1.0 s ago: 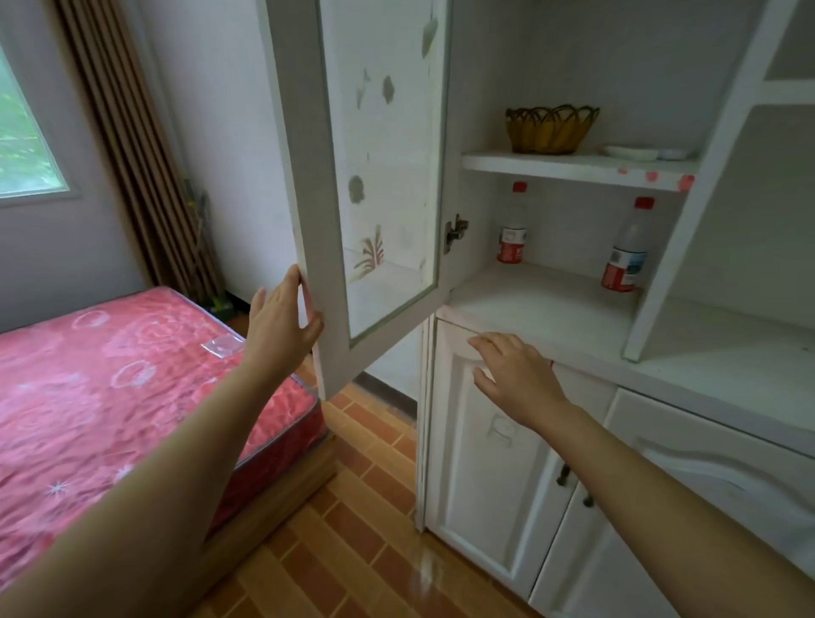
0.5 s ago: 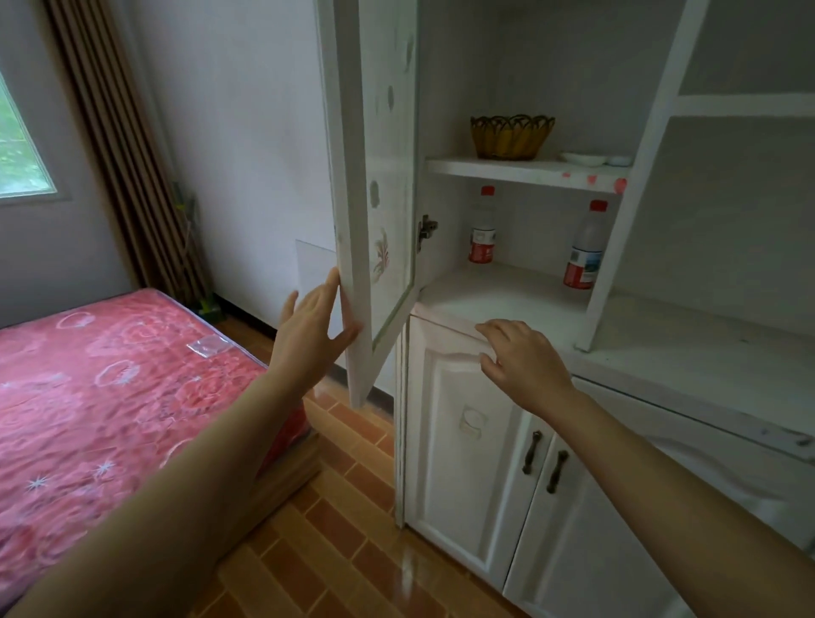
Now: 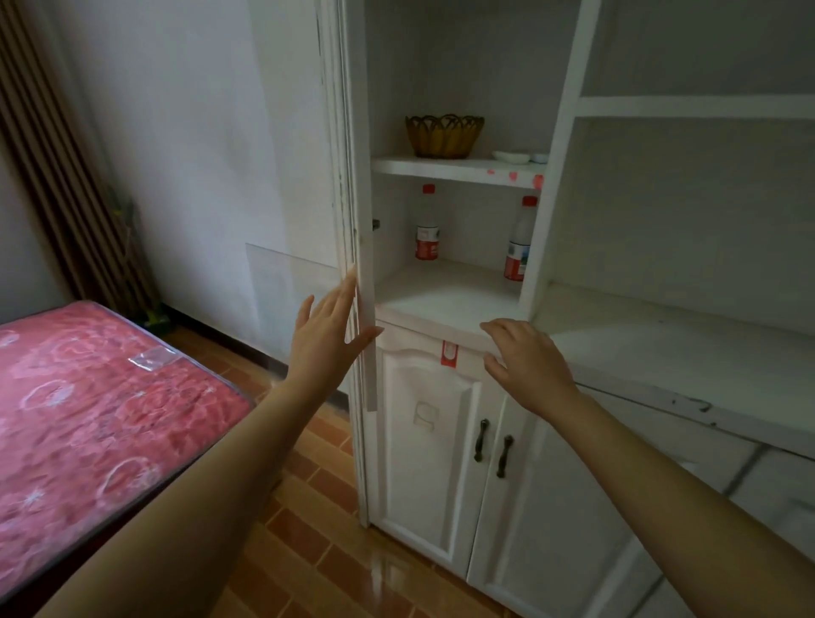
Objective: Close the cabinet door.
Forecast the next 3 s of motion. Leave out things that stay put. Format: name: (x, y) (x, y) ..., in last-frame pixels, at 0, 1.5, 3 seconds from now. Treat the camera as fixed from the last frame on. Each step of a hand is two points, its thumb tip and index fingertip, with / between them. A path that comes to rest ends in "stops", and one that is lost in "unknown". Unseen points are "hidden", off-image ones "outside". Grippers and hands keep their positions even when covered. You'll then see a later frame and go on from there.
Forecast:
white-framed glass cabinet door: (358, 185) (424, 175) (443, 164)
left hand: (381, 324)/(350, 264) (422, 292)/(425, 237) (458, 280)/(467, 230)
right hand: (487, 351)/(483, 321) (481, 303)/(471, 266) (524, 281)/(524, 235)

